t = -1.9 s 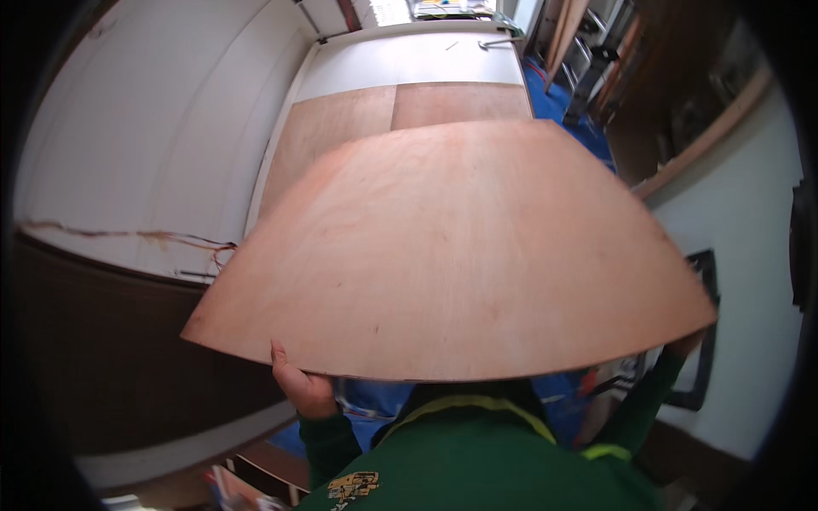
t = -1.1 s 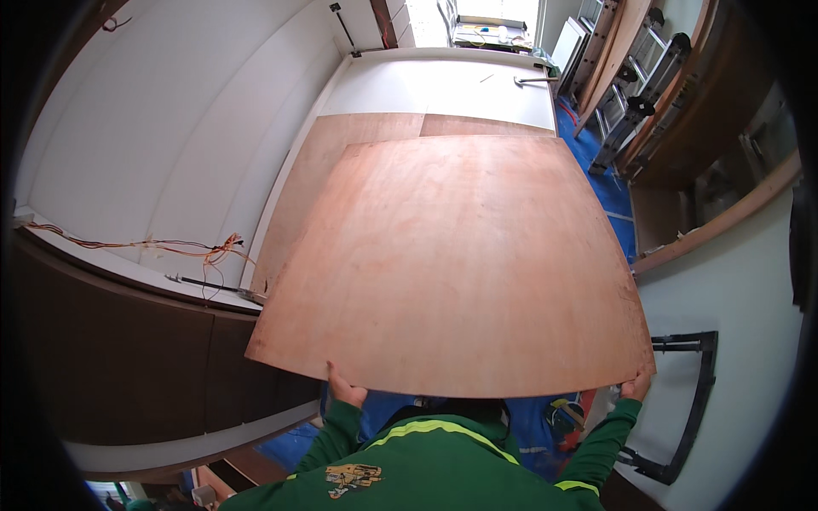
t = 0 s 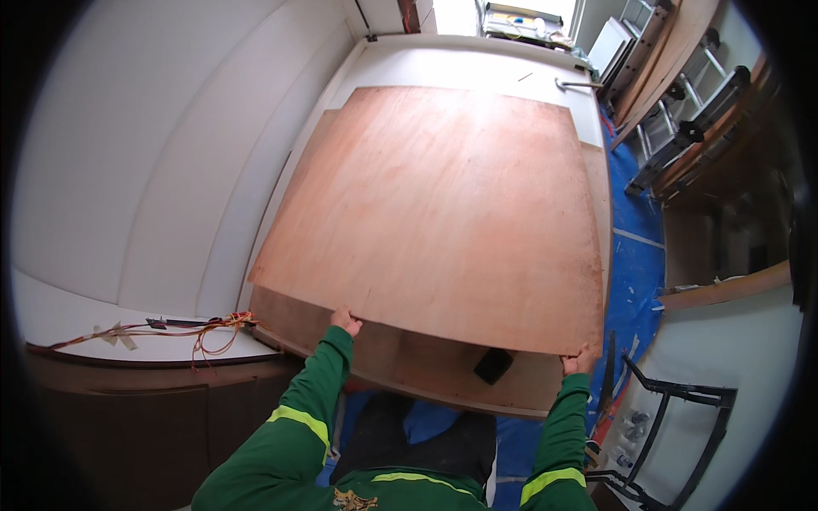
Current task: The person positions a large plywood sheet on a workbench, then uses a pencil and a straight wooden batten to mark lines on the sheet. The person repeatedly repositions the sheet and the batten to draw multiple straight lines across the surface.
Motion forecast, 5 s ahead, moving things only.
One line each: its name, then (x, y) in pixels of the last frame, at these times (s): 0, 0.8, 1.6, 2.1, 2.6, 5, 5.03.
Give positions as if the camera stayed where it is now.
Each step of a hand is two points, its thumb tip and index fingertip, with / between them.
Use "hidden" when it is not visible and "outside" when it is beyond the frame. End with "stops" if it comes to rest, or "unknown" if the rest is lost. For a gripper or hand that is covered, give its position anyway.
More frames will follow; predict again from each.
large plywood sheet: (441, 194) (421, 168) (441, 155) (427, 151) stops
left hand: (345, 303)/(350, 302) (338, 258)/(337, 254) (358, 228)/(352, 232) (334, 380)/(326, 377) (393, 460)/(390, 455) (580, 305)/(577, 306) (578, 297)/(574, 298)
right hand: (585, 341)/(579, 337) (552, 293)/(547, 290) (541, 267)/(537, 267) (502, 367)/(495, 372) (596, 443)/(590, 444) (682, 355)/(678, 360) (684, 339)/(680, 344)

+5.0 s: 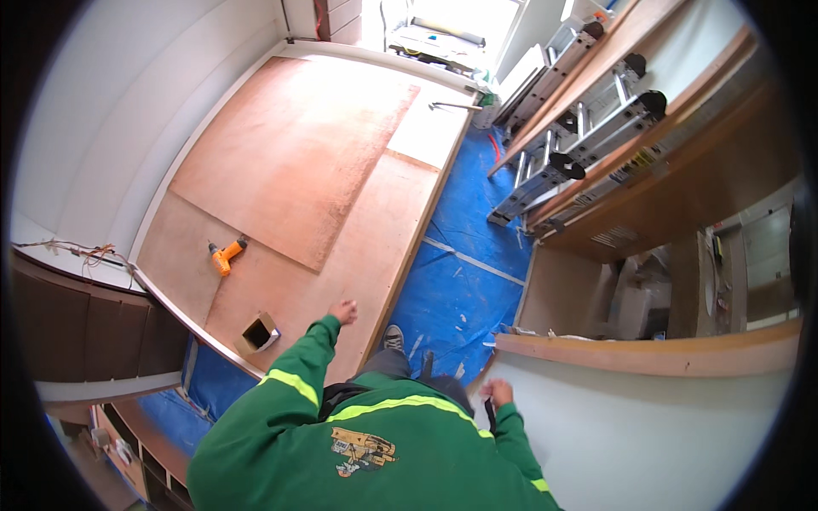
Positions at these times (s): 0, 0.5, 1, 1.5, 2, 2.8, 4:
large plywood sheet: (289, 151) (289, 151) (289, 151) (289, 151) (289, 151) (289, 151) (319, 141)
left hand: (353, 302)/(353, 302) (343, 329)/(343, 330) (409, 300)/(411, 300) (407, 298)/(406, 302) (391, 227)/(389, 231) (469, 233)/(472, 243) (378, 123)/(381, 129)
right hand: (483, 386)/(478, 389) (484, 298)/(480, 302) (524, 243)/(523, 247) (502, 218)/(503, 222) (490, 161)/(492, 165) (421, 93)/(423, 94) (408, 96)/(409, 95)

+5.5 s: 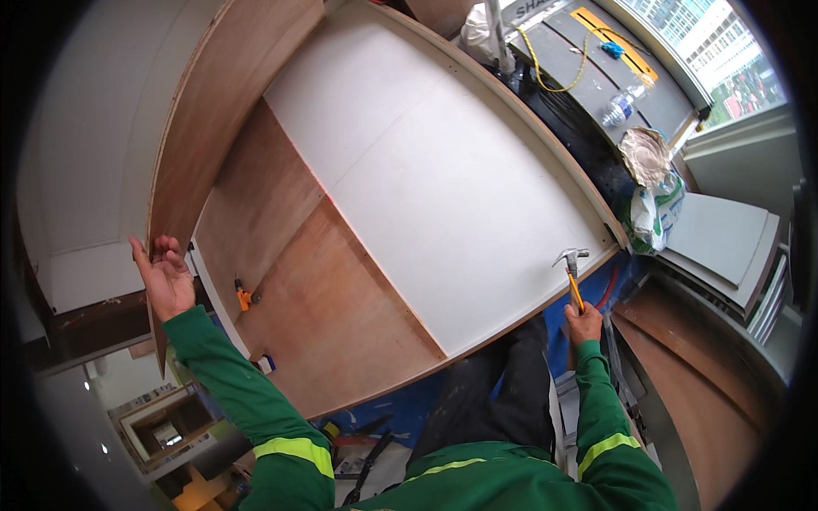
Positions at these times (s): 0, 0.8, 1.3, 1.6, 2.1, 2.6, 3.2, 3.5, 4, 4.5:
large plywood sheet: (217, 115) (228, 123) (243, 134) (264, 175) (323, 186) (347, 195) (371, 193) (380, 190) (386, 187) (387, 179)
yellow pencil: (575, 293) (659, 153) (653, 142) (641, 149) (511, 150) (563, 172) (581, 186) (587, 204) (577, 191) (541, 181)
claw hammer with wooden handle: (575, 300) (652, 176) (647, 160) (646, 152) stops
left hand: (133, 244)/(156, 246) (148, 258)/(166, 264) (179, 273)/(199, 276) (212, 289)/(229, 283) (320, 287)/(329, 280) (382, 323)/(396, 307) (411, 332)/(410, 330) (418, 330)/(419, 328) (413, 314)/(418, 311) (406, 300)/(407, 299)
right hand: (566, 306)/(574, 311) (645, 162)/(651, 176) (646, 150)/(654, 167) (621, 162)/(606, 184) (475, 164)/(475, 186) (534, 189)/(536, 201) (566, 194)/(567, 209) (574, 207)/(573, 222) (560, 194)/(561, 207) (536, 191)/(539, 206)

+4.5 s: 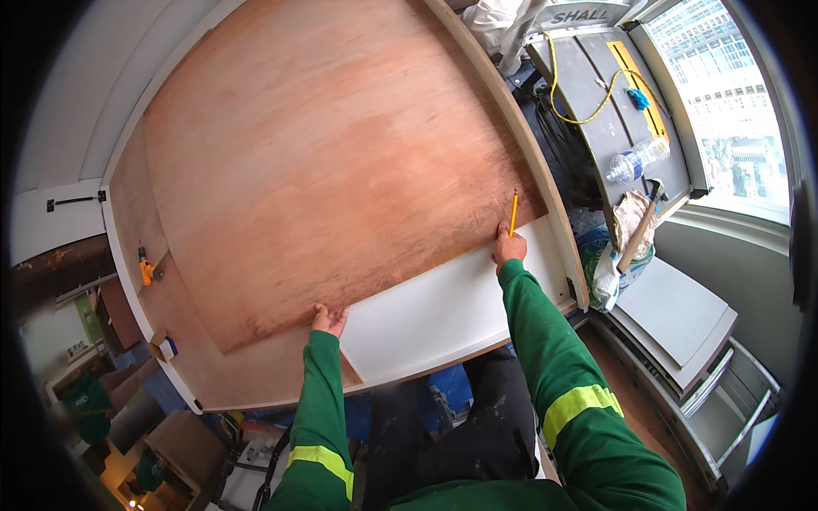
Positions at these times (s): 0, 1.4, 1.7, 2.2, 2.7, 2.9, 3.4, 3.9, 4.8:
large plywood sheet: (326, 153) (286, 143) (298, 145) (326, 148) (337, 149) stops
yellow pencil: (514, 213) (530, 208) (524, 201) (473, 260) (455, 162) (384, 131) (391, 129) (394, 113) (322, 156)
left hand: (321, 303)/(322, 302) (324, 294)/(332, 293) (330, 297)/(337, 302) (311, 259)/(291, 255) (416, 217)/(382, 200) (419, 217)/(384, 200) (325, 254)/(304, 245) (292, 256)/(269, 245) (283, 249)/(257, 241)
right hand: (502, 219)/(499, 235) (509, 211)/(504, 220) (508, 214)/(503, 223) (470, 268)/(468, 282) (428, 148)/(433, 156) (374, 109)/(384, 95) (371, 110)/(382, 91) (372, 108)/(389, 83) (313, 138)/(319, 126)

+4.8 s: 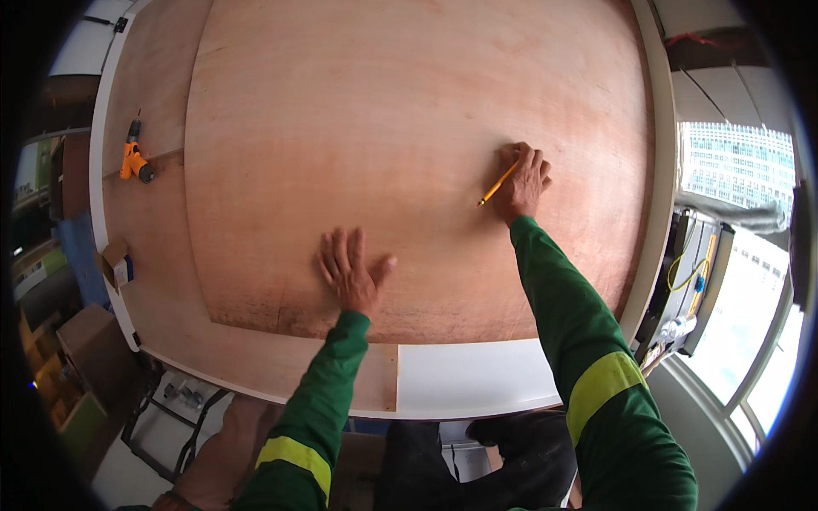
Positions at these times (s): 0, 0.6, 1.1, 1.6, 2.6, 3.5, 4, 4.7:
yellow pencil: (500, 181) (499, 196) (496, 205) (506, 100) outside stops
left hand: (389, 257)/(355, 226) (368, 134)/(326, 108) (368, 99)/(328, 77) (374, 60)/(341, 41) (376, 71)/(342, 54) unknown
right hand: (505, 156)/(516, 147) (502, 167)/(514, 158) (498, 177)/(510, 168) (495, 70)/(506, 57) outside stops

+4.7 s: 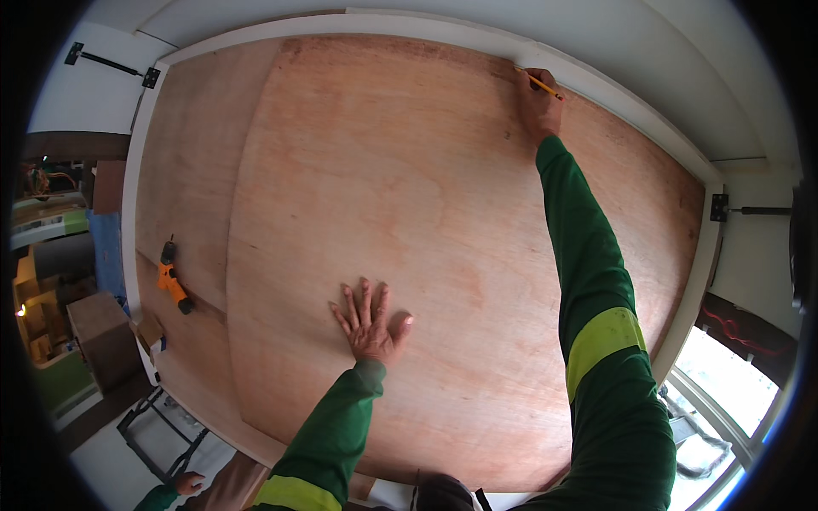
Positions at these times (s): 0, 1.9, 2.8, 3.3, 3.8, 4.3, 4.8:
yellow pencil: (542, 83) (566, 93) (552, 88) (538, 201) (506, 321) (490, 387) (478, 388)
right hand: (523, 72)/(526, 74) (544, 76)/(537, 71) (527, 79)/(527, 74) (529, 62)/(532, 56) (497, 307)/(507, 289) (482, 377)/(496, 365) (483, 379)/(500, 363)

